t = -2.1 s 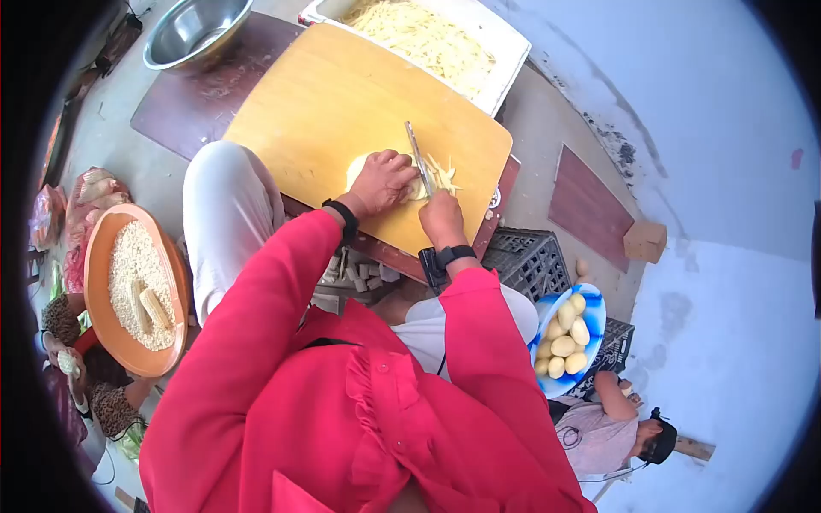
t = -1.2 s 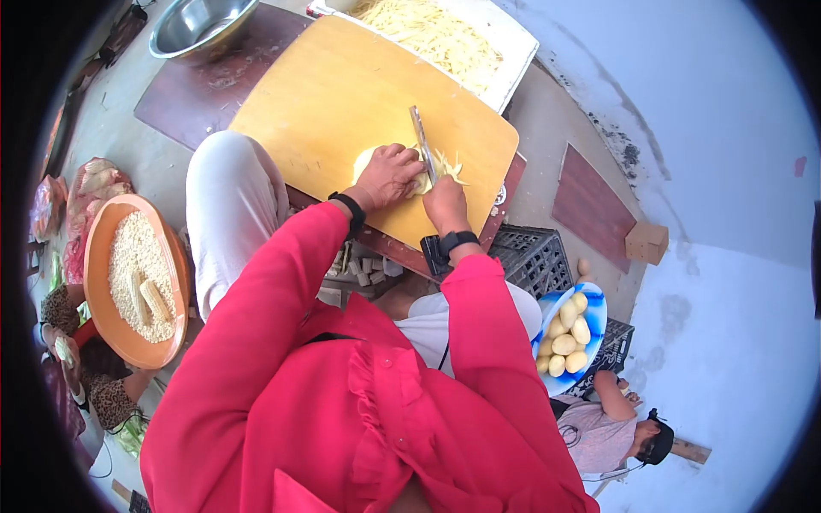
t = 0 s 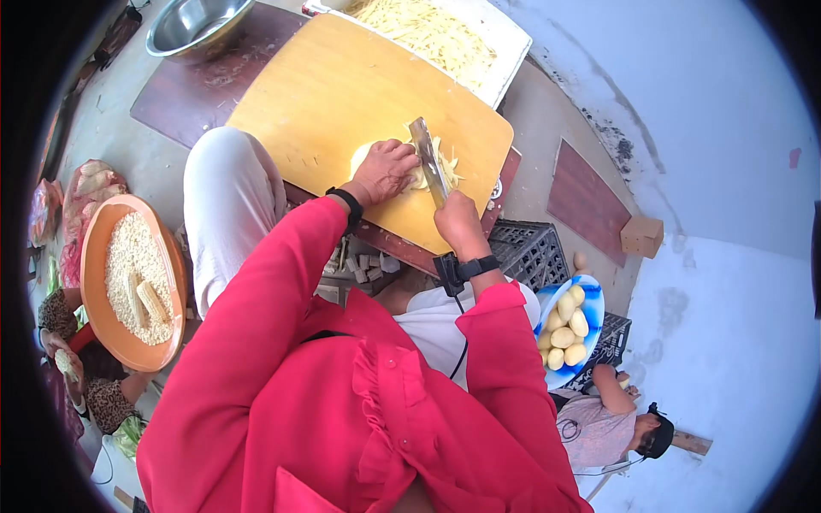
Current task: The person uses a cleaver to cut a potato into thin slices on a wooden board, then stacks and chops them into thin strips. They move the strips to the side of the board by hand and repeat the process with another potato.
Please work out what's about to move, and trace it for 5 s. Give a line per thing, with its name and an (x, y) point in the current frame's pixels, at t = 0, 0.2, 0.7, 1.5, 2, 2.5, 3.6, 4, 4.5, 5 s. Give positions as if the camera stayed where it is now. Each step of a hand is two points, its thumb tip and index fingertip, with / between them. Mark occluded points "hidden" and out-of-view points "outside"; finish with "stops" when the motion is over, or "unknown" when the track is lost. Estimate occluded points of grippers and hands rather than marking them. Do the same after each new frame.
steel cleaver: (428, 160) (426, 158) (427, 154) (432, 149) (422, 156) (427, 162) (427, 164) (421, 143) (423, 162) (423, 153)
right hand: (445, 207)/(448, 207) (443, 205)/(445, 206) (444, 201)/(446, 201) (441, 193)/(443, 193) (436, 200)/(438, 203) (444, 208)/(446, 209) (440, 211)/(441, 214) (432, 185)/(435, 187) (440, 209)/(442, 210) (437, 197)/(440, 196)

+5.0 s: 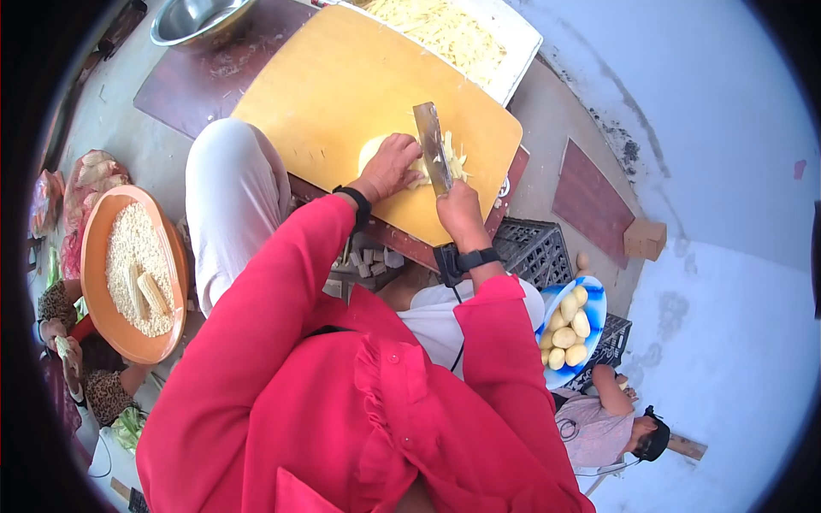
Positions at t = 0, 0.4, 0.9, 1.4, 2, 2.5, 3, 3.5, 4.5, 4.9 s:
steel cleaver: (432, 149) (430, 155) (422, 136) (425, 136) (423, 137) (429, 160) (423, 136) (431, 162) (431, 168) (429, 159)
left hand: (417, 175)/(417, 157) (416, 174)/(419, 155) (421, 174)/(420, 154) (402, 175)/(399, 156) (407, 178)/(417, 163) stops
right hand: (445, 194)/(449, 193) (446, 204)/(447, 206) (428, 183)/(434, 184) (431, 183)/(436, 183) (432, 183)/(436, 182) (445, 208)/(447, 207) (434, 184)/(436, 185) (449, 210)/(450, 211) (454, 213)/(457, 214) (448, 204)/(451, 206)

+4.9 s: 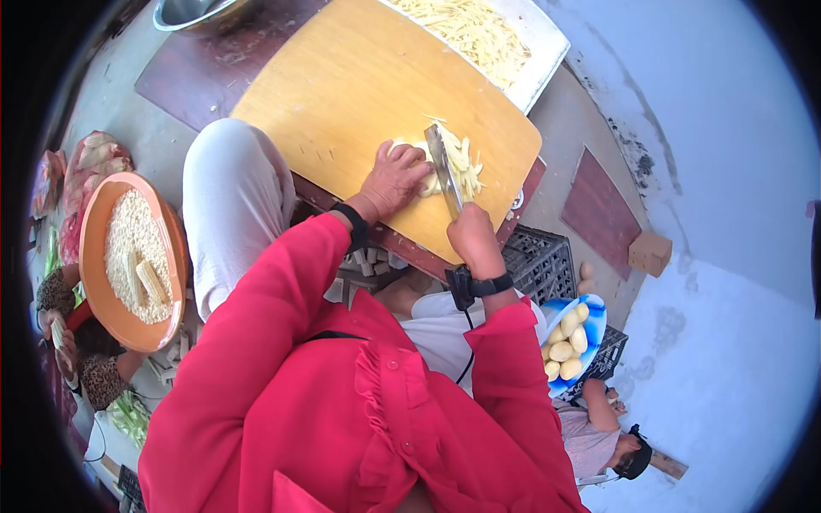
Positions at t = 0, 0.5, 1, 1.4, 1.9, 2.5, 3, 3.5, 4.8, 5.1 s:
steel cleaver: (444, 169) (446, 158) (437, 157) (450, 155) (436, 159) (438, 171) (433, 139) (438, 175) (425, 149) (431, 156)
right hand: (460, 219)/(462, 220) (458, 212)/(463, 211) (449, 206)/(453, 209) (458, 204)/(461, 205) (449, 209)/(451, 211) (456, 223)/(460, 223) (439, 188)/(443, 187) (451, 226)/(454, 225) (432, 199)/(437, 200) (440, 205)/(446, 203)

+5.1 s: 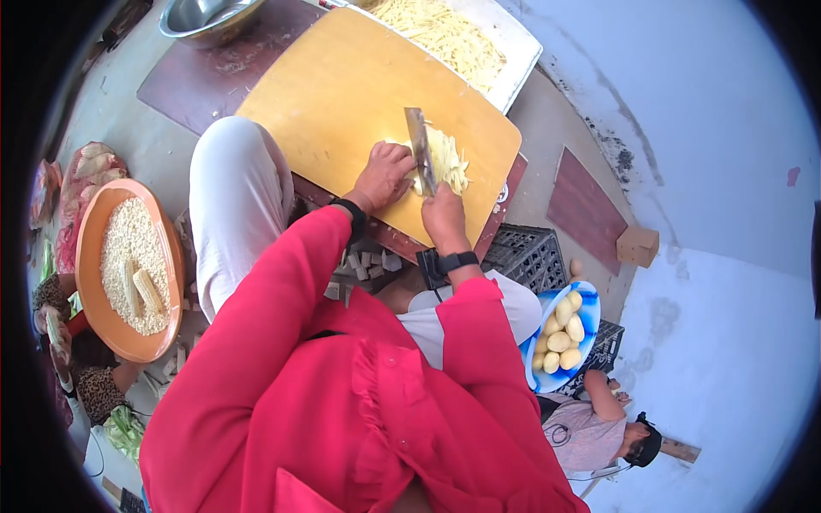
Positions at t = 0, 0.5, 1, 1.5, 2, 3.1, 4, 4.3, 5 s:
steel cleaver: (419, 151) (437, 168) (437, 169) (450, 160) (434, 164) (429, 163) (430, 175) (423, 166) (425, 166)
right hand: (430, 197)/(436, 195) (450, 215)/(453, 215) (448, 215)/(448, 219) (457, 207)/(458, 207) (447, 212)/(446, 216) (442, 207)/(444, 208) (448, 219)/(448, 222) (439, 212)/(439, 213) (440, 212)/(440, 213)

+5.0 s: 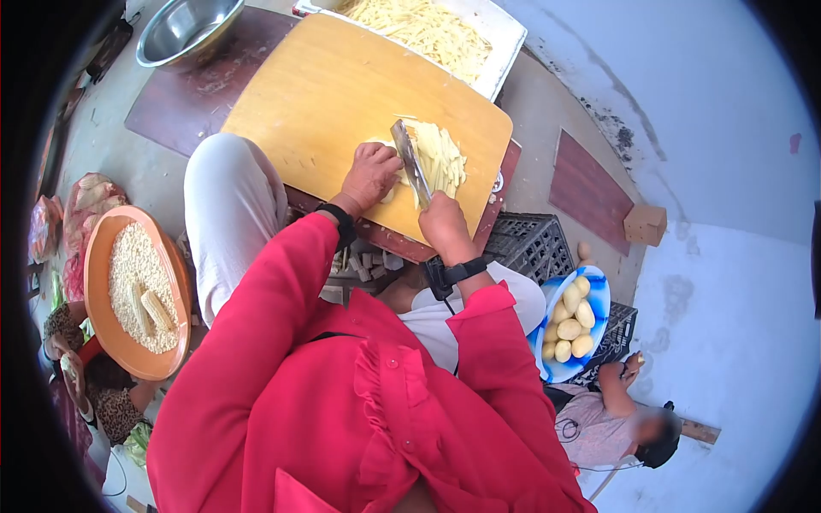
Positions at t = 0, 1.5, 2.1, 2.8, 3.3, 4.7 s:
steel cleaver: (410, 163) (408, 157) (400, 128) (391, 139) (397, 151) (403, 127)
left hand: (394, 178)/(400, 166) (388, 181)/(392, 165) (388, 180)/(392, 163) (389, 180)/(393, 162) (389, 180)/(392, 161) (372, 207)/(370, 178)
right hand: (430, 208)/(432, 208) (428, 205)/(430, 205) (410, 174)/(415, 173) (408, 186)/(413, 186) (418, 194)/(421, 194) (410, 172)/(411, 175)

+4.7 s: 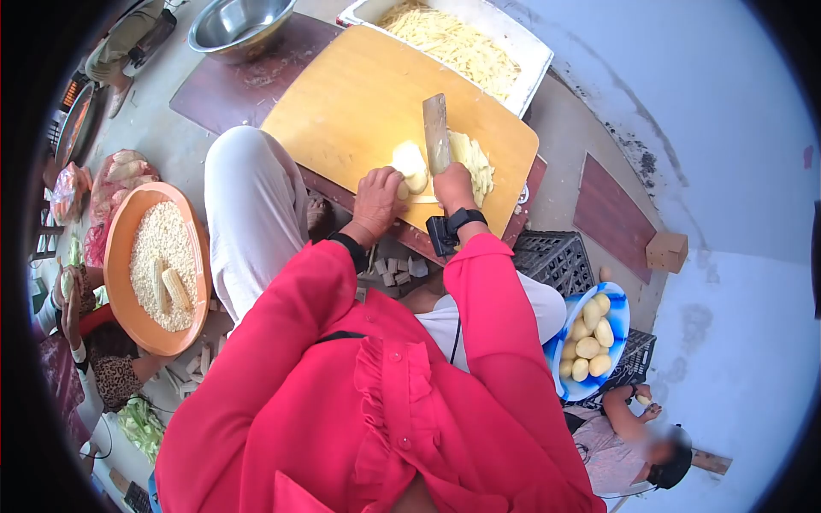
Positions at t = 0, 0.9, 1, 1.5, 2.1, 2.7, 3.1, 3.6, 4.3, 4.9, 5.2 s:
steel cleaver: (436, 133) (428, 142) (432, 151) (431, 147) (431, 157) (428, 162) (425, 143) (429, 161) (432, 153) (427, 141) (440, 153)
left hand: (403, 205)/(403, 176) (413, 174)/(419, 164) (415, 172)/(419, 164) (417, 175)/(420, 166) (417, 175)/(420, 167) (413, 175)/(420, 168) (413, 177)/(419, 168) (413, 177)/(418, 169) (413, 181)/(416, 170) (414, 180)/(418, 170) (417, 189)/(418, 170)
right hand: (441, 175)/(442, 179) (439, 184)/(443, 184) (442, 194)/(447, 192) (440, 189)/(444, 190) (438, 202)/(440, 206) (439, 205)/(443, 205) (432, 190)/(435, 192) (438, 206)/(441, 206) (441, 199)/(442, 201) (433, 189)/(431, 195) (441, 199)/(443, 200)

